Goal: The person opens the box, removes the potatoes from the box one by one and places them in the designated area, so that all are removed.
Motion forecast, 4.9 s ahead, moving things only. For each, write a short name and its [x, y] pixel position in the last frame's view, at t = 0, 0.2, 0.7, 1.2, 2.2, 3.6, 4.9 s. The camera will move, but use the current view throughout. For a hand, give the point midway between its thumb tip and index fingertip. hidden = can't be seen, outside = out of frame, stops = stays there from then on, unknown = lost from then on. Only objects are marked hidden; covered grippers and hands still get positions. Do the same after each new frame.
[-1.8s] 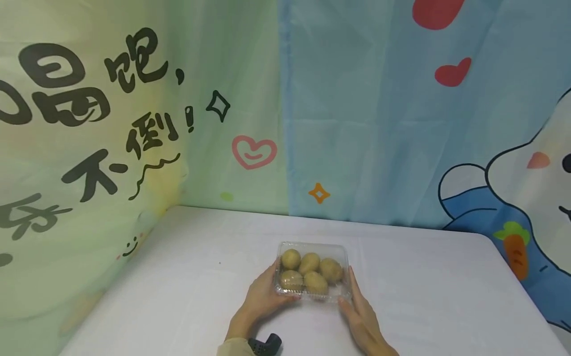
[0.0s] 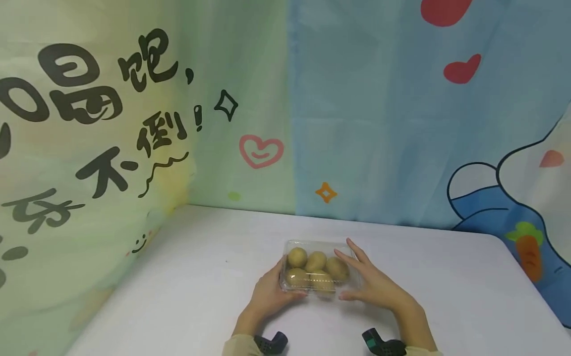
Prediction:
right hand: [342, 271] [341, 263] [344, 253] [353, 238] [352, 238] [351, 238] [347, 238]

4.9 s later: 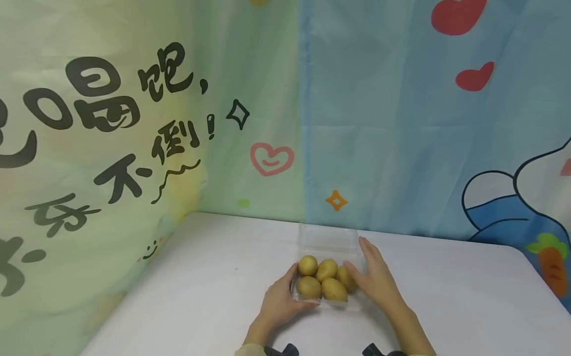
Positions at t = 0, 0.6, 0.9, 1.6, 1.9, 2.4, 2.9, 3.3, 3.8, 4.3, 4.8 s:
small yellow potato: [347, 279] [347, 279] [347, 277] [345, 277] [345, 277] [344, 276] [345, 275] [344, 273] [345, 270] stops
right hand: [358, 247] [352, 268] [353, 272] [350, 272] [349, 270] [351, 272] [351, 272] [351, 268] [351, 266] stops

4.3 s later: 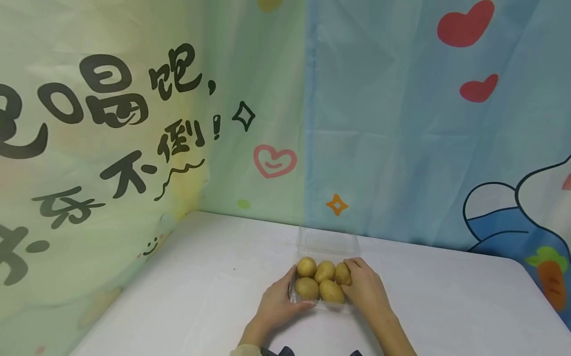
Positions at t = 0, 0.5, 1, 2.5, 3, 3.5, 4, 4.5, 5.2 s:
small yellow potato: [344, 274] [344, 272] [347, 271] [352, 266] [360, 269] [367, 271] [376, 272] [384, 274] [390, 275]
right hand: [349, 270] [349, 268] [350, 268] [356, 263] [365, 265] [372, 269] unknown

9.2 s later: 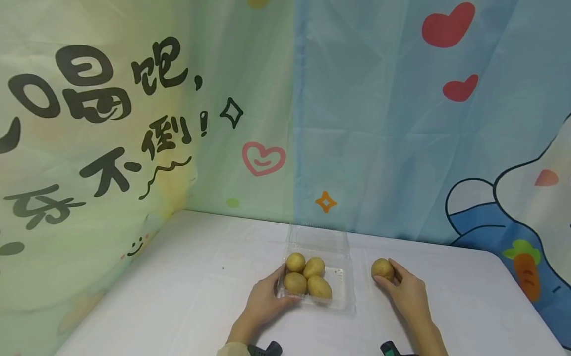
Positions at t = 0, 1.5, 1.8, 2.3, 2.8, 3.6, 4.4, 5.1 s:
right hand: [388, 265] [388, 263] [389, 262] [389, 256] [378, 254] [340, 265] [329, 274] [320, 280]

